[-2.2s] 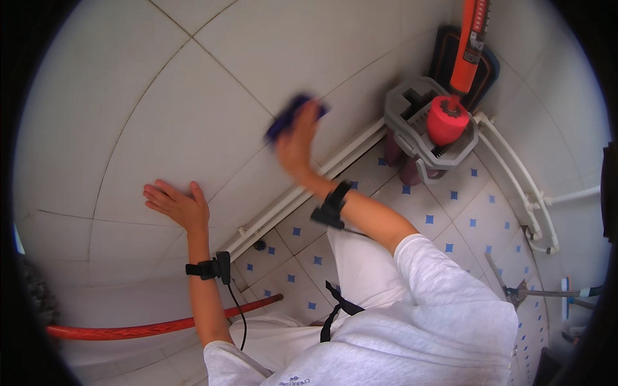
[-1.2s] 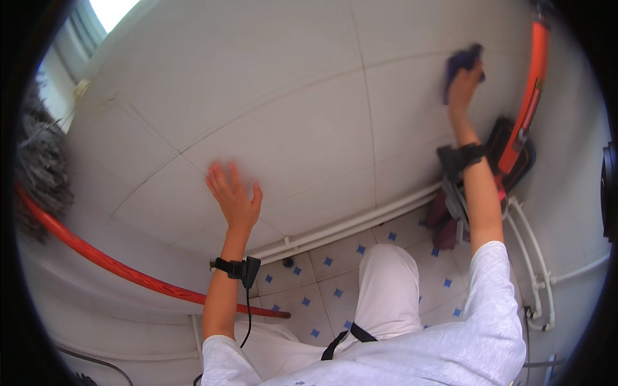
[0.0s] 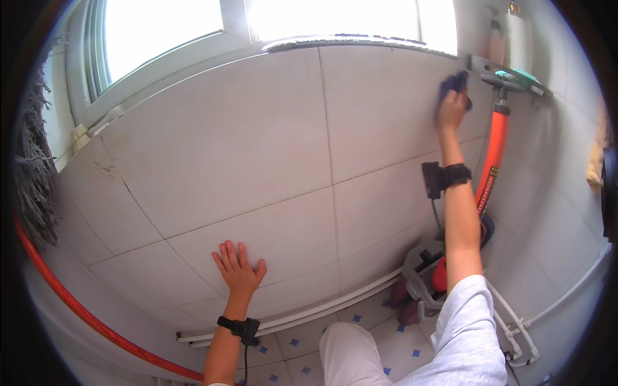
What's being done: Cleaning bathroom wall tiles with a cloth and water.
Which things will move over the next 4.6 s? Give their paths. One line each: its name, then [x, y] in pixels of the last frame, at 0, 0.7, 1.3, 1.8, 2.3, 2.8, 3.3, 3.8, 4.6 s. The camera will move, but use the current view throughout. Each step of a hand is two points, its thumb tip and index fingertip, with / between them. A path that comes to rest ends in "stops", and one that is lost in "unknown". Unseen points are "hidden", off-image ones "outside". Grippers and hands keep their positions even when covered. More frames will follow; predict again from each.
dark blue cleaning cloth: [455, 93] [399, 68] [411, 72] [459, 121] [431, 122] [373, 233] [411, 234] [310, 247] [273, 301]
left hand: [260, 255]/[241, 239] [265, 248]/[245, 230] [264, 248]/[245, 229] [262, 247]/[242, 229] [263, 250]/[239, 233] [271, 242]/[244, 225] [260, 257]/[236, 236] [242, 268]/[240, 248] [214, 325]/[214, 310]
right hand: [448, 88]/[457, 78] [391, 83]/[396, 52] [386, 83]/[398, 56] [452, 121]/[461, 114] [419, 129]/[439, 109] [368, 232]/[386, 228] [402, 229]/[412, 227] [299, 248]/[321, 231] [279, 310]/[263, 310]

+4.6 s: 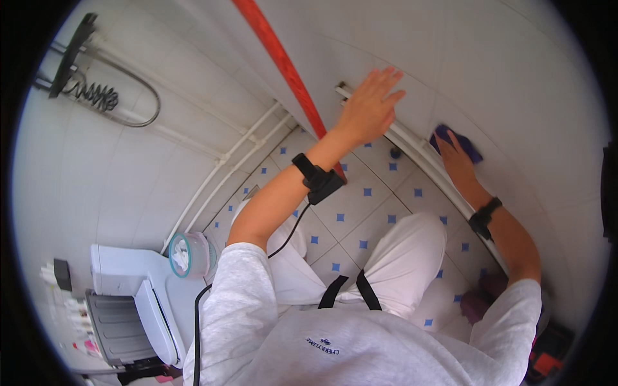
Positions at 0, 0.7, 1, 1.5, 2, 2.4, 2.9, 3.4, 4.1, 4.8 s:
dark blue cleaning cloth: [455, 145] [481, 109] [460, 102] [353, 77] [280, 74] [225, 16] [165, 42] [163, 41] [178, 42] [231, 80]
left hand: [388, 105]/[404, 91] [307, 100]/[314, 86] [211, 121]/[203, 109] [205, 99]/[195, 89] [199, 79]/[187, 71] [198, 84]/[189, 72] [200, 93]/[180, 87] [195, 80]/[192, 81] [195, 89]/[191, 88] [175, 114]/[173, 114]
right hand: [450, 157]/[438, 140] [470, 112]/[459, 82] [463, 110]/[445, 91] outside/[133, 0] [279, 76]/[269, 58] [227, 18]/[210, 0] [175, 47]/[157, 43] [160, 41]/[145, 36] [179, 49]/[169, 40] [229, 76]/[222, 63]

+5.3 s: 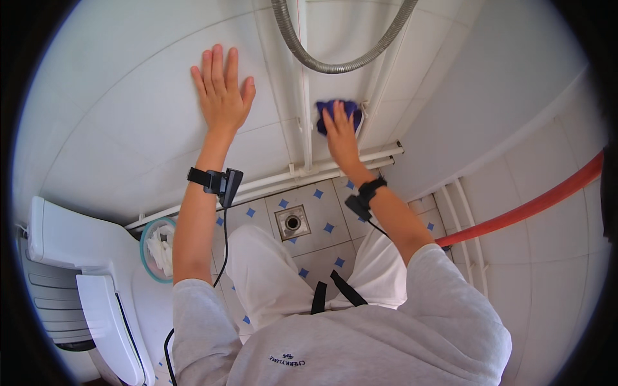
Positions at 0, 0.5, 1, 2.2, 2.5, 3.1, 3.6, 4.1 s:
dark blue cleaning cloth: [339, 117] [333, 127] [331, 134] hidden [155, 131] [93, 83] [78, 155] [64, 158]
left hand: [249, 72]/[235, 47] [251, 74]/[237, 47] [250, 79]/[237, 52] [142, 130]/[124, 133] [128, 157]/[114, 157] [117, 78]/[84, 80] [88, 142]/[77, 148] [74, 147]/[67, 150]
right hand: [334, 119]/[326, 99] [333, 129]/[328, 108] [326, 130]/[315, 110] unknown

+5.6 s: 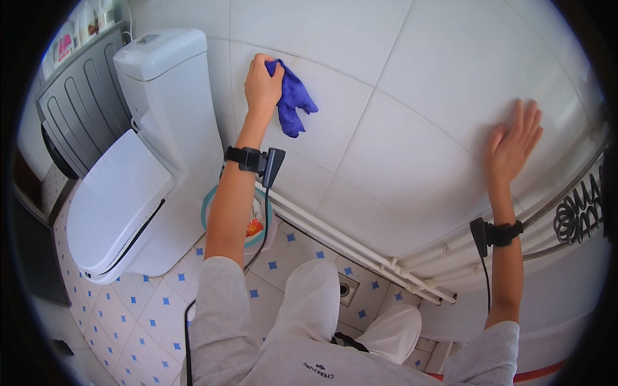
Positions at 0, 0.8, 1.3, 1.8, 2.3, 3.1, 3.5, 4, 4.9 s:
dark blue cleaning cloth: [292, 97] [292, 101] [287, 102] [299, 115] [313, 127] [313, 128] [312, 128] [314, 125] [325, 118]
left hand: [284, 61]/[273, 59] [289, 62]/[281, 62] [286, 64]/[280, 63] [300, 85]/[296, 62] [310, 90]/[300, 65] [309, 88]/[294, 64] [311, 87]/[296, 65] [315, 85]/[300, 62] [321, 76]/[300, 51]

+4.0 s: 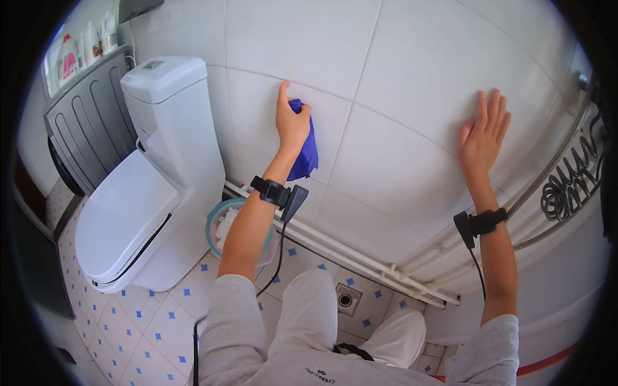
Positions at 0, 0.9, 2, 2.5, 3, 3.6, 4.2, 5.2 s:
dark blue cleaning cloth: [303, 141] [312, 133] [307, 135] [304, 133] [302, 138] [312, 141] [343, 114] [365, 185]
left hand: [302, 104]/[286, 83] [306, 95]/[286, 73] [306, 95]/[288, 71] [303, 91]/[281, 72] [302, 95]/[278, 75] [305, 102]/[290, 81] [370, 122]/[370, 93] [361, 147]/[364, 152]

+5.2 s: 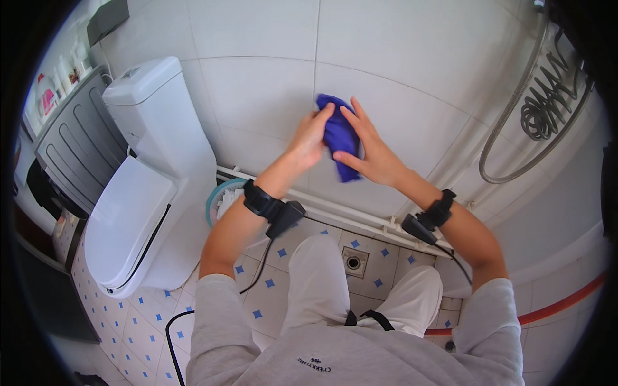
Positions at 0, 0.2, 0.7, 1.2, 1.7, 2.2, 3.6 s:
dark blue cleaning cloth: [340, 135] [346, 96] [324, 144] [364, 181] [388, 205] [373, 183] [407, 182]
left hand: [330, 102]/[335, 107] [307, 96]/[318, 96] [280, 163]/[278, 161] [299, 162]/[295, 159] unknown
right hand: [344, 147]/[343, 109] [365, 96]/[346, 70] [324, 152]/[308, 139] [431, 23]/outside [376, 207]/[366, 198] [375, 187]/[368, 176] [409, 198]/[408, 181]

